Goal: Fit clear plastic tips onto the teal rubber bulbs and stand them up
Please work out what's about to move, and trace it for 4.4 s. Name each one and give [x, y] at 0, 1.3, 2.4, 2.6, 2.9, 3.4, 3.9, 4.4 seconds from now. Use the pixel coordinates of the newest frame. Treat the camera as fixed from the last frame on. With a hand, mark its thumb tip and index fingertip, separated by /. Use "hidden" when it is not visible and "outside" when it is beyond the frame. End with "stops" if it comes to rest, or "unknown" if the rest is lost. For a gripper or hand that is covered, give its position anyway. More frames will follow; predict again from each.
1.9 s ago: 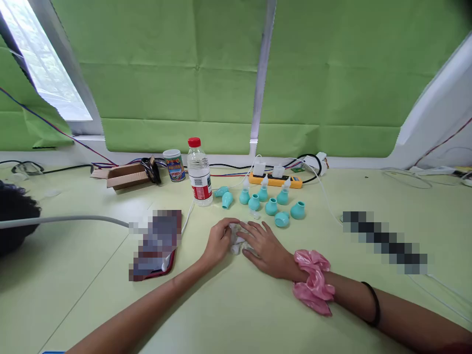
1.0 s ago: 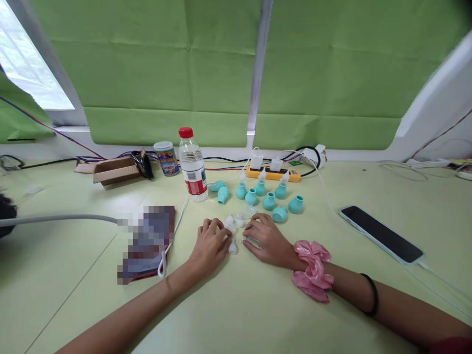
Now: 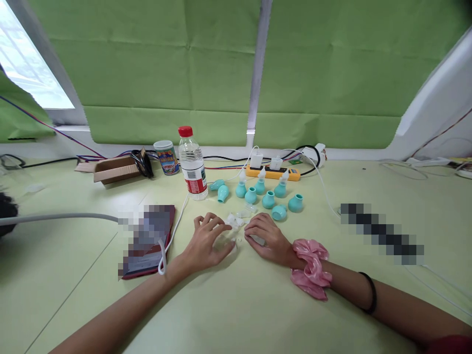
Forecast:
left hand: [233, 242]/[234, 231] [238, 246]/[240, 248] [237, 248]/[243, 247] [237, 246]/[243, 245] stops
right hand: [248, 236]/[245, 239] [247, 239]/[243, 240] [246, 249]/[239, 242] [248, 242]/[243, 241] [245, 242]/[241, 233] [247, 237]/[243, 236] [247, 236]/[241, 232] [248, 241]/[238, 235]

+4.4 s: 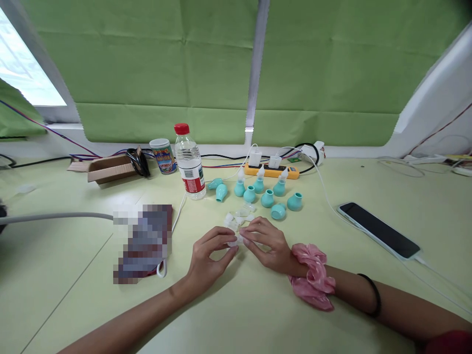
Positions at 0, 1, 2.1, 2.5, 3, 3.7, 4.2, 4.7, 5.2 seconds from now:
clear plastic connector tube: [235, 242] [236, 241] [235, 247] [234, 249] [221, 232] [221, 231] [222, 233] stops
left hand: [236, 248]/[240, 244] [238, 247]/[240, 242] [243, 255]/[244, 244] [243, 254]/[243, 247] [230, 233]/[231, 224] [230, 231]/[229, 222] [230, 235]/[227, 230] stops
right hand: [247, 242]/[237, 236] [241, 247]/[237, 233] [246, 248]/[240, 248] [245, 250]/[239, 250] [252, 241]/[251, 232] [252, 226]/[248, 217] [248, 232]/[242, 226] [248, 233]/[240, 221] [251, 225]/[248, 215]

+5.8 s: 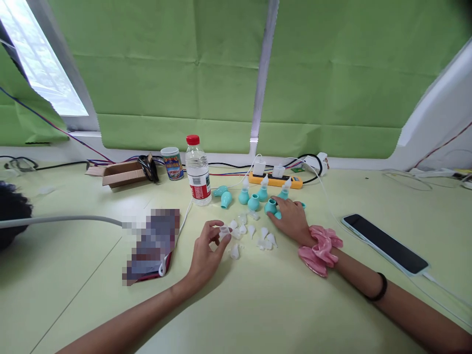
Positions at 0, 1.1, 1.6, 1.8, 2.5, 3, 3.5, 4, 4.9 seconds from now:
teal rubber bulb: [271, 206] [259, 248] [262, 257] [263, 261] [274, 236] [265, 243] [262, 253] [271, 250] [259, 268]
clear plastic connector tube: [225, 231] [242, 246] [245, 260] [248, 268] [262, 235] [250, 241] [248, 245] [254, 252] [245, 248]
translucent pointed tip: [235, 253] hidden hidden hidden [233, 250] [234, 233] [239, 240] [242, 252] [237, 240]
left hand: [229, 234]/[226, 224] [243, 249]/[247, 242] [246, 268]/[254, 255] [248, 275]/[259, 262] [236, 255]/[238, 246] [234, 238]/[236, 230] [237, 240]/[235, 241] [241, 254]/[242, 251] [238, 241]/[244, 239]
right hand: [270, 210]/[271, 198] [257, 245]/[252, 245] [256, 278]/[254, 268] [255, 285]/[256, 276] [260, 243]/[261, 244] [253, 250]/[253, 250] [251, 253]/[253, 253] [257, 261]/[261, 263] [244, 255]/[240, 258]

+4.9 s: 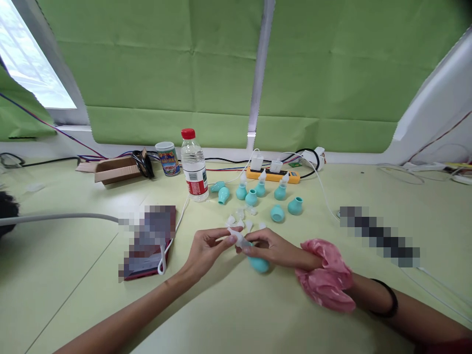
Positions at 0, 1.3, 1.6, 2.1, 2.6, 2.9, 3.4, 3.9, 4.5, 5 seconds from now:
teal rubber bulb: [258, 263] [204, 219] stops
clear plastic connector tube: [244, 244] [201, 208] stops
translucent pointed tip: [236, 236] [199, 202] stops
clear plastic connector tube: hidden hidden [231, 228] [231, 228] [232, 232] [234, 233] [235, 238] stops
left hand: [237, 237]/[242, 234] [205, 210]/[202, 198] [212, 223]/[205, 206] [226, 238]/[228, 238] [226, 233]/[228, 229] [227, 235]/[231, 232] [229, 238]/[235, 236] [230, 239]/[236, 236] [232, 241]/[239, 236] [235, 241]/[238, 233]
right hand: [243, 251]/[239, 254] [254, 227]/[250, 218] [248, 240]/[239, 225] [247, 236]/[243, 223] [239, 234]/[241, 236] [242, 236]/[238, 226] [244, 242]/[241, 239] [244, 243]/[239, 241] [242, 242]/[237, 241] [245, 248]/[241, 251]

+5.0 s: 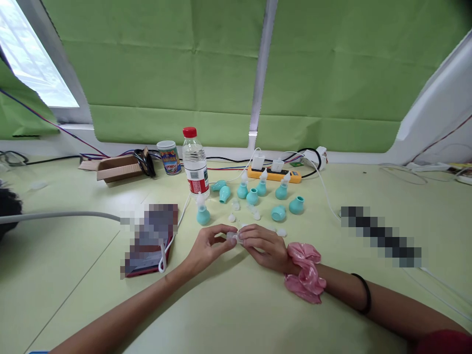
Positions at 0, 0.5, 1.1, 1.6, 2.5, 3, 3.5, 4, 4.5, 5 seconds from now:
teal rubber bulb: [279, 213] [279, 213] [278, 213] [268, 218] [254, 242] [255, 244] [253, 245] [219, 250] stops
clear plastic connector tube: [233, 238] [232, 245] [230, 231] [226, 229] [237, 239] [239, 244] [235, 239] [224, 227] [234, 238] [234, 241]
left hand: [236, 239]/[239, 231] [239, 252]/[241, 245] [236, 238]/[236, 223] [235, 233]/[228, 224] [237, 245]/[238, 232] [241, 253]/[241, 246] [241, 246]/[241, 226] [226, 221]/[224, 217] [240, 244]/[234, 236] [241, 246]/[244, 237]
right hand: [246, 246]/[242, 249] [247, 253]/[244, 262] [272, 211]/[279, 205] [273, 228]/[260, 219] [253, 242]/[247, 237] [252, 249]/[246, 242] [241, 257]/[242, 242] [259, 226]/[258, 214] [259, 233]/[254, 228] [246, 241]/[239, 238]

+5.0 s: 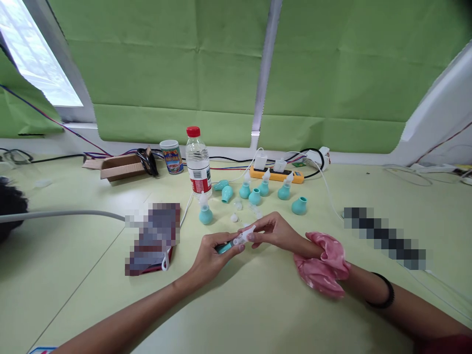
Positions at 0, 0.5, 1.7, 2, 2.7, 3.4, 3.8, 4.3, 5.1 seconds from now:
teal rubber bulb: [223, 248] [226, 251] [278, 205] stops
clear plastic connector tube: [237, 241] [238, 241] [279, 193] stops
translucent pointed tip: [248, 233] [244, 234] [282, 187] stops
clear plastic connector tube: [272, 232] [272, 232] [272, 232] [272, 232] [264, 230] [243, 239] stops
left hand: [244, 246]/[246, 237] [242, 244]/[243, 239] [239, 251]/[249, 239] [236, 244]/[240, 244] [233, 241]/[239, 236] [239, 242]/[242, 238] [237, 241]/[242, 236] [236, 241]/[244, 235] [233, 245]/[242, 236]
right hand: [249, 241]/[242, 238] [246, 233]/[239, 232] [277, 189]/[276, 192] [282, 187]/[285, 176] [265, 234]/[262, 230] [242, 245]/[238, 248] [242, 234]/[242, 248] [244, 231]/[240, 247] [243, 230]/[241, 245]

